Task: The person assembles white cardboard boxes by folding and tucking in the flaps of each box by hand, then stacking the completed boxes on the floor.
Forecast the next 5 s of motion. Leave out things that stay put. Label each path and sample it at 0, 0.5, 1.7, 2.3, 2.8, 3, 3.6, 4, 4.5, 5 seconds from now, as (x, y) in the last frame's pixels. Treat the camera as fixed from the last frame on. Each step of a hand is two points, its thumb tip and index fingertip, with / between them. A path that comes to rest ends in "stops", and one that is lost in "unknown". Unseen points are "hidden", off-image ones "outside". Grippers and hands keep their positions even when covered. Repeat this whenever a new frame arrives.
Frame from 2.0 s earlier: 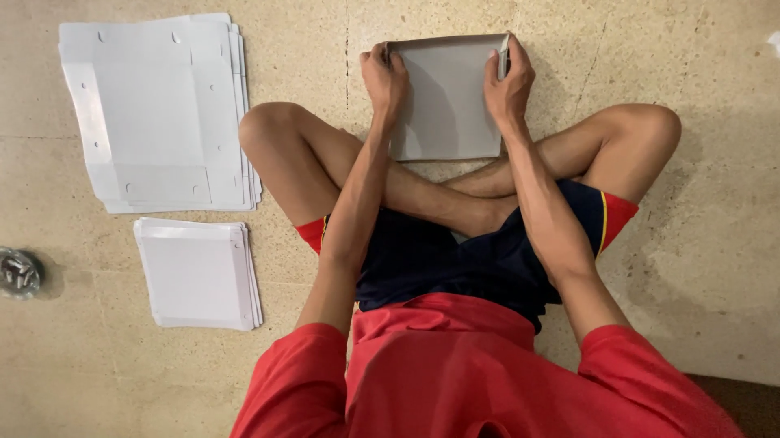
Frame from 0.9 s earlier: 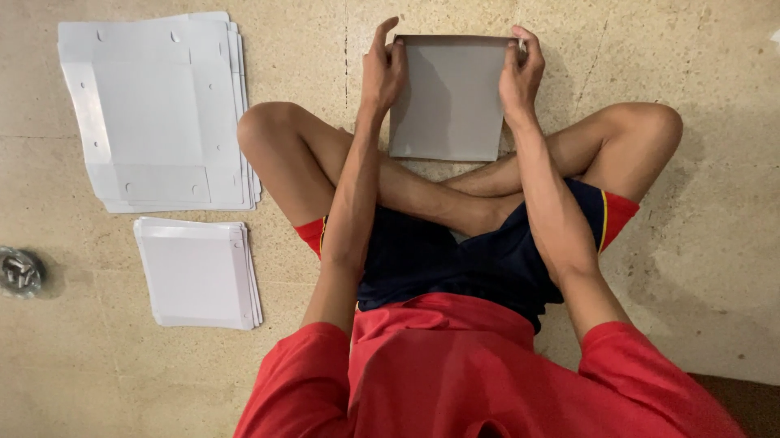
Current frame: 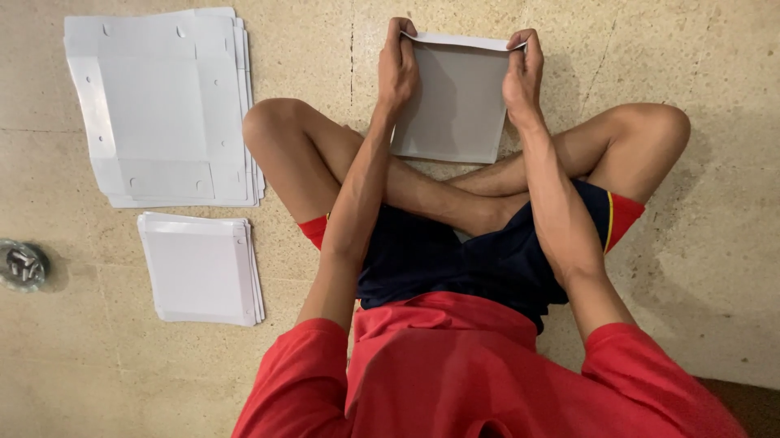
left hand: (403, 38)/(413, 39) (408, 42)/(412, 45) (400, 46)/(409, 49) (399, 45)/(409, 48) (405, 42)/(413, 52) (400, 43)/(410, 52) (399, 44)/(406, 49) (394, 54)/(384, 39) (400, 93)/(388, 76) (400, 121)/(392, 126)
right hand: (518, 55)/(511, 51) (518, 45)/(505, 52) (523, 47)/(514, 68) (523, 46)/(512, 65) (518, 45)/(506, 41) (520, 43)/(507, 41) (520, 43)/(509, 35) (501, 61)/(512, 42) (504, 116)/(520, 122) (514, 117)/(521, 132)

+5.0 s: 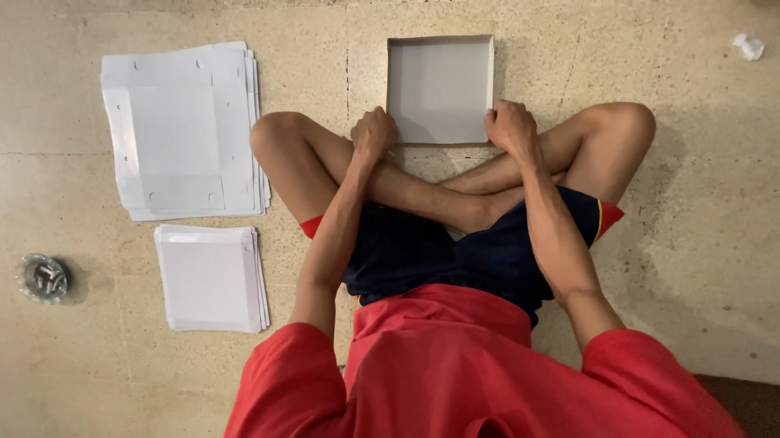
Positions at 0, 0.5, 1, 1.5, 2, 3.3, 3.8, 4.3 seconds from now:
white cardboard box lid: (440, 90) (439, 92) (442, 82) (442, 79) (447, 73) (439, 60) (439, 56) (439, 52)
left hand: (388, 122)/(382, 128) (397, 142)/(386, 147) (398, 131)/(386, 136) (397, 128)/(386, 133) (393, 116)/(384, 124) (404, 118)/(394, 101) (401, 115)/(392, 103) (397, 95)/(366, 81)
right hand: (490, 112)/(497, 126) (484, 135)/(498, 146) (490, 128)/(501, 140) (489, 123)/(500, 137) (486, 123)/(494, 138) (473, 110)/(482, 85) (473, 107)/(488, 88) (472, 109)/(480, 111)

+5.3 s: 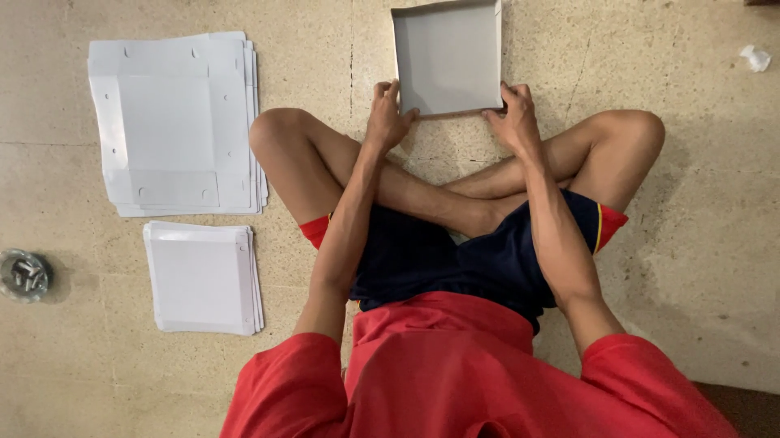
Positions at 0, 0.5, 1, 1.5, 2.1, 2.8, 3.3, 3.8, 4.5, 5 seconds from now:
white cardboard box lid: (448, 58) (452, 53) (456, 47) (417, 51) (451, 50) (448, 48) (448, 47) (451, 46) (424, 50) (444, 55)
left hand: (417, 110)/(396, 81) (401, 106)/(396, 118) (405, 96)/(383, 79) (379, 106)/(371, 80) (405, 107)/(402, 95) (405, 107)/(398, 101) (406, 107)/(396, 98) (399, 102)/(391, 92) (392, 102)/(376, 79) (413, 117)/(398, 90)
right hand: (483, 112)/(503, 80) (491, 105)/(500, 88) (487, 107)/(495, 103) (482, 113)/(500, 107) (484, 106)/(492, 93) (488, 102)/(497, 89) (486, 101)/(499, 88) (492, 105)/(500, 95) (489, 113)/(508, 81) (487, 104)/(501, 85)

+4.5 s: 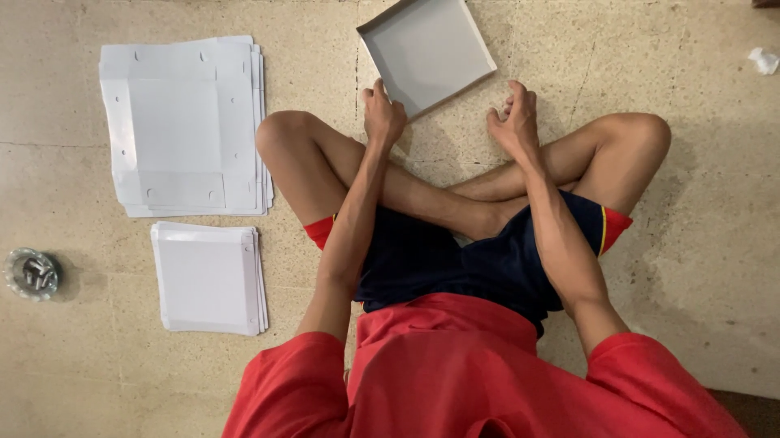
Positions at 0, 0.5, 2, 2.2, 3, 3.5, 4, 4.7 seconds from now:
white cardboard box lid: (428, 54) (448, 58) (450, 59) (451, 59) (453, 61) (461, 57) (508, 57) (561, 70)
left hand: (396, 105)/(380, 82) (417, 120)/(402, 93) (425, 120)/(402, 86) (424, 115)/(404, 91) (401, 98)/(397, 99) (413, 90)/(403, 82) (440, 102)/(440, 89) (479, 133)/(472, 131)
right hand: (492, 115)/(511, 84) (490, 107)/(504, 88) (488, 111)/(506, 81) (490, 109)/(504, 87) (507, 98)/(511, 99) (507, 89)/(505, 83) (563, 73)/(519, 67) (525, 80)/(490, 72)

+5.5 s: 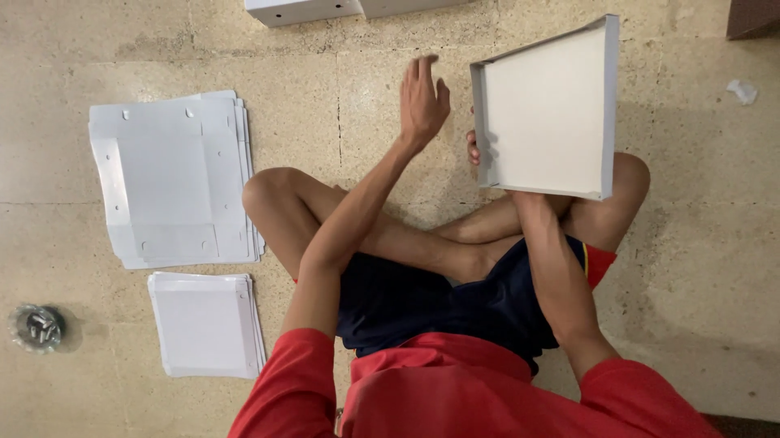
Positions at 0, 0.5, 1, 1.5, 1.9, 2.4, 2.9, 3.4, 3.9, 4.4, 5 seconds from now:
white cardboard box lid: (545, 114) (550, 111) (578, 115) (584, 150) (489, 204) (442, 193) (435, 124) (429, 116) (429, 117) (437, 123) (445, 120)
white cardboard box base: (412, 6) (423, 5) (423, 84) (383, 321) stops
left hand: (438, 83)/(437, 59) (411, 17)/(420, 18) (427, 138)/(436, 128) (426, 200)/(433, 181) (393, 242)/(403, 215) (384, 189)/(382, 184) (378, 118)/(378, 121) (371, 100)/(373, 108) (372, 127)/(369, 131) (384, 167)/(384, 171) (391, 170)/(387, 171)
right hand: (502, 108)/(469, 124) (508, 101)/(476, 109) (522, 108)/(491, 110) (543, 144)/(515, 138) (528, 201)/(512, 189) (483, 192)/(486, 181) (481, 122)/(490, 112) (474, 122)/(483, 107) (487, 146)/(486, 142) (489, 165)/(489, 168) (496, 162)/(494, 168)

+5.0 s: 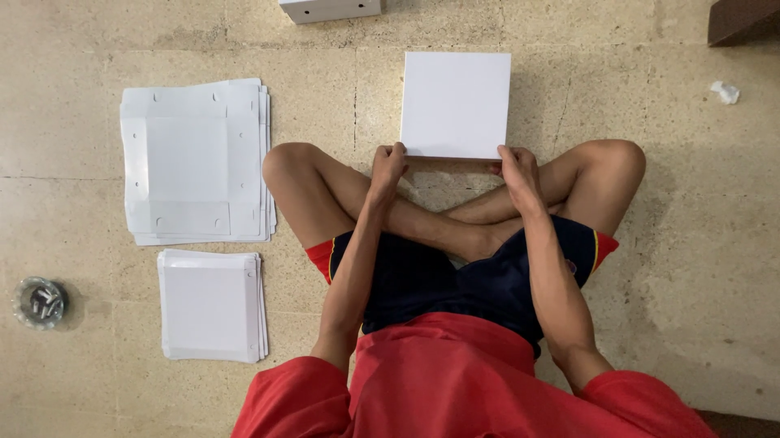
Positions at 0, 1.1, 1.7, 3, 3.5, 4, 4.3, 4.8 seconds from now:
white cardboard box lid: (456, 105) (456, 103) (456, 106) (462, 108) (452, 99) (460, 114) (463, 120) (458, 126)
white cardboard box base: (455, 159) hidden hidden (458, 163) (499, 106) (471, 176) (427, 174) (450, 179)
left hand: (405, 146)/(401, 152) (410, 131)/(410, 115) (409, 132)/(411, 117) (410, 133)/(406, 125) (430, 132)/(390, 115) (403, 135)/(409, 130) (423, 134)/(414, 128) (415, 137)/(411, 118)
right hand: (502, 146)/(499, 155) (418, 88)/(438, 56) (456, 81)/(472, 49) (491, 125)/(505, 120) (465, 137)/(514, 98) (392, 190)/(409, 145) (436, 163)/(437, 130) (433, 108)/(441, 81)

